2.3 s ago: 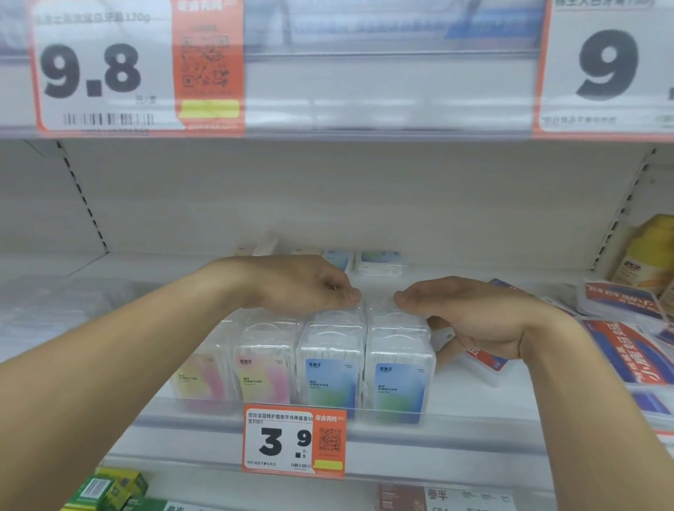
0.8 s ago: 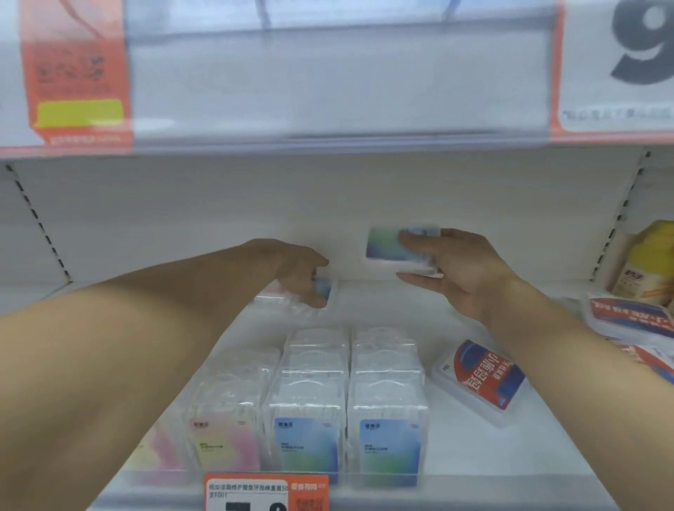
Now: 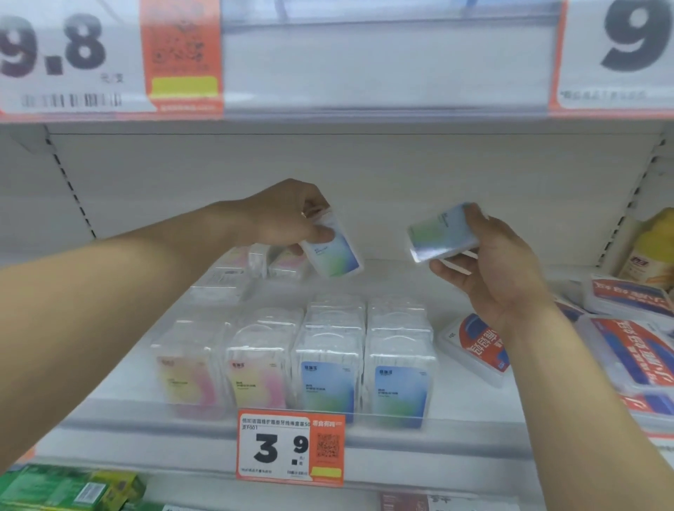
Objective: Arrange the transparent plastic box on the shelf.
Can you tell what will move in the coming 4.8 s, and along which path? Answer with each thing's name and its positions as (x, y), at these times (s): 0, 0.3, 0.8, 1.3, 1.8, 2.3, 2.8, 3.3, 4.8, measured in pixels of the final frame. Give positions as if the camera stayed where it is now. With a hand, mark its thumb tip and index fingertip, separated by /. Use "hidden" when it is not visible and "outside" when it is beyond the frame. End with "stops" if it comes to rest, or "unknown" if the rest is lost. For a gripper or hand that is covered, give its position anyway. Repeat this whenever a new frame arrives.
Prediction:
clear box with blue label: (442, 234) (406, 263) (400, 279) (393, 291) (387, 290) (391, 285) stops
clear box with blue label: (333, 247) (338, 268) (339, 284) (337, 291) (338, 290) (343, 286) stops
clear box with pink label: (221, 282) (221, 282) (221, 282) (221, 282) (221, 282) (221, 282) (224, 288) (182, 256) (204, 288)
clear box with pink label: (259, 258) (259, 258) (259, 258) (259, 258) (259, 258) (259, 258) (259, 260) (237, 240) (260, 279)
left hand: (329, 237)/(328, 220) (345, 264)/(350, 251) (334, 271)/(355, 275) (347, 282)/(350, 294) (353, 284)/(355, 294) (238, 229)/(232, 241) (209, 290)/(209, 270) (164, 235)/(178, 268) (215, 264)/(217, 272)
right hand: (467, 208)/(452, 213) (418, 236)/(429, 233) (407, 262)/(400, 259) (399, 277)/(390, 292) (391, 284)/(388, 305) (360, 197)/(358, 204) (244, 270)/(242, 234) (245, 250)/(242, 199) (236, 257)/(266, 259)

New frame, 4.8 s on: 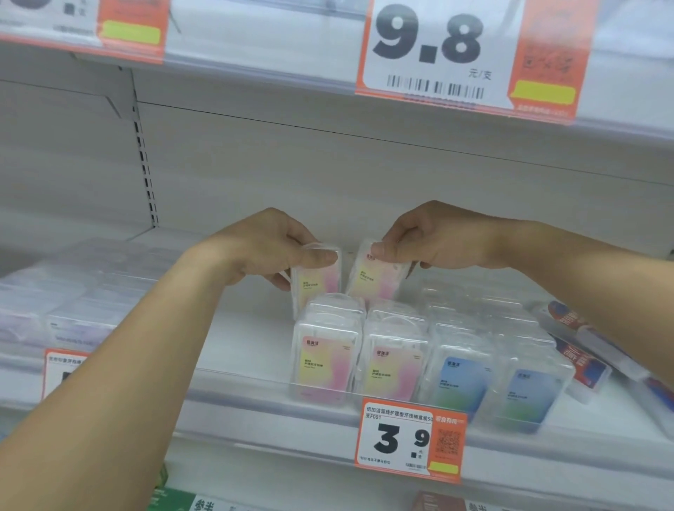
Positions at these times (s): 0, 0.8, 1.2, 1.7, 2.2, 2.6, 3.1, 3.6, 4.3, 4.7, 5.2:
clear box with pink label: (316, 276) (329, 283) (337, 292) stops
clear box with pink label: (376, 274) (392, 288) (395, 294) stops
clear box with pink label: (307, 251) (307, 251) (307, 251) (307, 251) (307, 253) (311, 241) (338, 246) (341, 277) (347, 277) (361, 276) (361, 276)
clear box with pink label: (363, 263) (363, 263) (363, 263) (363, 263) (367, 258) (378, 230) (389, 256) (394, 283) stops
left hand: (337, 254)/(328, 262) (329, 259)/(337, 276) (343, 276)/(342, 298) (314, 229)/(311, 247) (309, 223)/(302, 217) (319, 264)/(295, 241) (361, 250)/(347, 231) (361, 255)/(341, 291) (361, 261)/(349, 280) (378, 279)/(367, 283) (387, 266)/(359, 247)
right hand: (369, 250)/(379, 256) (367, 283)/(387, 298) (370, 289)/(400, 296) (377, 244)/(357, 242) (362, 263)/(357, 238) (379, 234)/(384, 226) (385, 249)/(381, 245) (379, 275)/(392, 290) (379, 272)/(388, 292) (416, 277)/(403, 286) (520, 259)/(500, 245)

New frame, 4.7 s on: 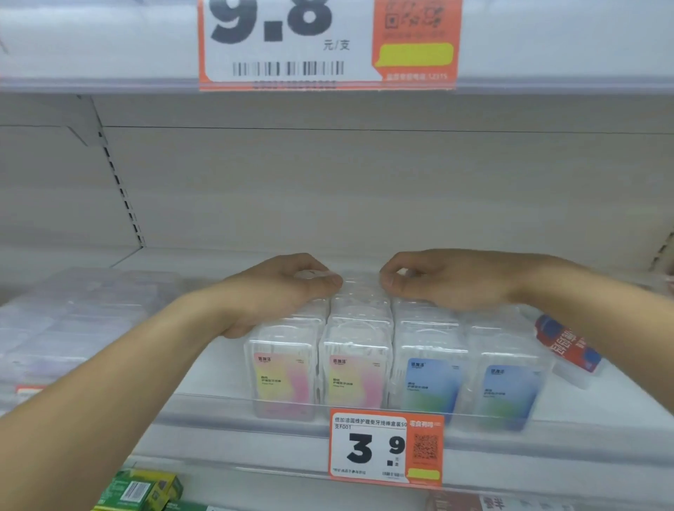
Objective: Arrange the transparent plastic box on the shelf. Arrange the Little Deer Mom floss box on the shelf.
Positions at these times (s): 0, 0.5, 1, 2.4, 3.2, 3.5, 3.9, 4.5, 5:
left hand: (343, 279)/(337, 283) (345, 266)/(323, 247) (407, 271)/(378, 267) (347, 381)/(297, 265) (347, 271)/(326, 241) (386, 267)/(365, 280) (384, 274)/(359, 285) (485, 240)/(471, 251) (659, 380)/(606, 323)
right hand: (377, 274)/(375, 283) (482, 242)/(469, 228) (477, 303)/(479, 259) (486, 418)/(485, 272) (452, 252)/(445, 234) (383, 279)/(400, 293) (373, 271)/(410, 282) (595, 275)/(586, 282) outside

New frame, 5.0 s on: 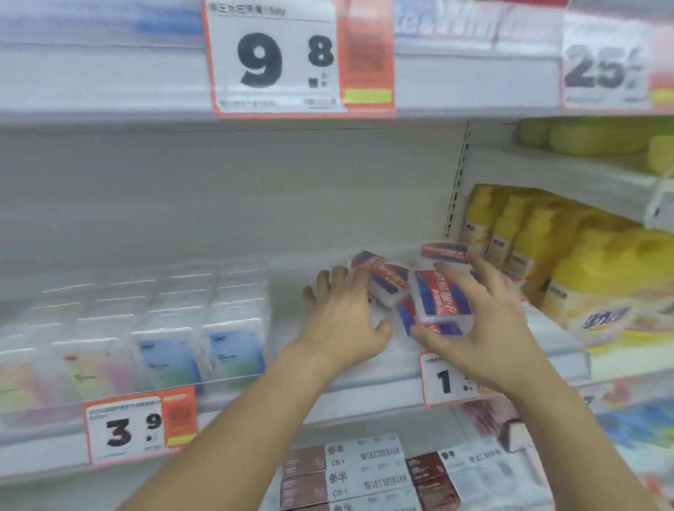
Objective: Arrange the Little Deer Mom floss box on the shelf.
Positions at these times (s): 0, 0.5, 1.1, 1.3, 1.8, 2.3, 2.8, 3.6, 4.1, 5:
red and blue floss box: hidden hidden (412, 303) (413, 312) (401, 309) (408, 298) (410, 323) (422, 331) stops
red and blue floss box: (440, 295) (421, 285) (505, 274) (491, 296) (486, 297) (478, 278) (479, 299) (476, 322) stops
red and blue floss box: hidden hidden hidden hidden hidden hidden (329, 309) (329, 309) (350, 311) hidden
red and blue floss box: hidden hidden (465, 254) (465, 254) (465, 254) (465, 254) (465, 254) (465, 254) (465, 254) (476, 275)
left hand: (387, 321)/(366, 284) (385, 297)/(369, 260) (445, 305)/(409, 264) (434, 299)/(407, 277) (418, 280)/(402, 288) (410, 287)/(390, 277) (430, 329)/(408, 294) (442, 334)/(409, 302) (376, 325)/(349, 286) (367, 276)/(334, 232)
right hand: (414, 329)/(435, 267) (401, 301)/(420, 260) (474, 287)/(503, 243) (494, 302)/(490, 265) (484, 307)/(487, 270) (481, 256)/(492, 243) (499, 272)/(484, 264) (470, 313)/(468, 297) (457, 270)/(456, 260) (470, 272)/(495, 255)

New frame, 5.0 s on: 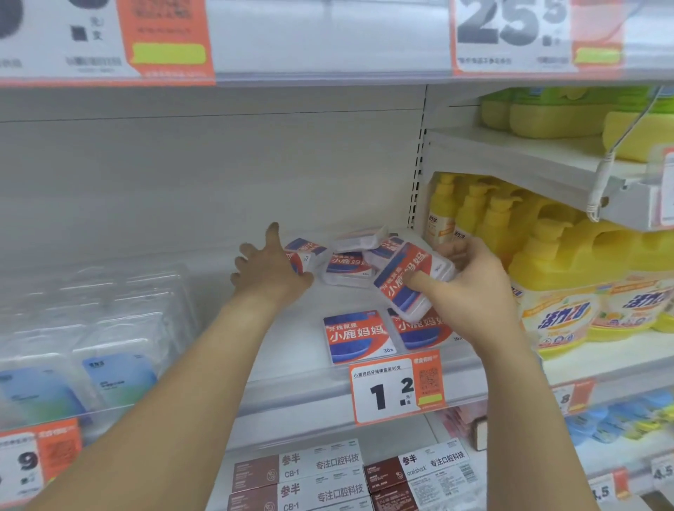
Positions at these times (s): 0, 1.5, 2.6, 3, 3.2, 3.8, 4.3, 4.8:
red and blue floss box: hidden (338, 270) (341, 293) (341, 293) (341, 293) (344, 289) (344, 291) (350, 291)
red and blue floss box: (411, 277) (385, 261) (420, 268) (424, 273) (397, 283) stops
red and blue floss box: (348, 268) hidden (378, 254) (384, 248) (367, 240) (354, 251) stops
left hand: (310, 276)/(274, 228) (337, 260)/(335, 242) (389, 269)/(388, 238) (378, 248)/(377, 240) (356, 230)/(358, 227) (363, 297)/(344, 277) (360, 301)/(339, 274) (370, 302)/(360, 270)
right hand: (410, 272)/(437, 253) (375, 258)/(391, 253) (431, 255)/(442, 252) (431, 257)/(440, 262) (412, 276)/(414, 280) (405, 297)/(424, 277) (412, 289)/(424, 289) (378, 287)/(375, 264)

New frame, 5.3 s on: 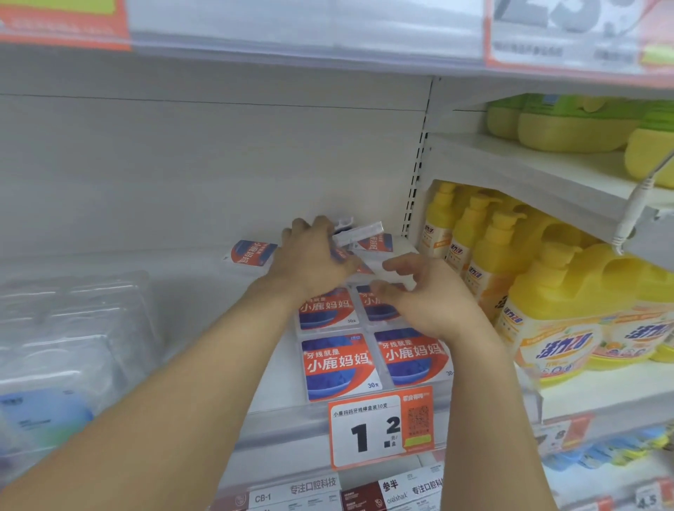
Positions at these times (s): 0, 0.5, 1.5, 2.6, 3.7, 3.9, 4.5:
red and blue floss box: hidden hidden (306, 242) (329, 298) stops
red and blue floss box: (348, 259) (354, 258) (404, 301) (394, 294) stops
red and blue floss box: (358, 234) (380, 238) (372, 246) stops
left hand: (360, 255)/(334, 228) (349, 231)/(339, 244) (309, 248)/(290, 260) (332, 323)/(313, 283) (328, 323)/(312, 284) (340, 326)/(317, 285) (329, 254)/(322, 222)
right hand: (374, 277)/(381, 255) (367, 230)/(406, 220) (391, 300)/(407, 254) (376, 320)/(397, 271) (377, 316)/(390, 271) (378, 313)/(392, 271) (374, 261)/(388, 243)

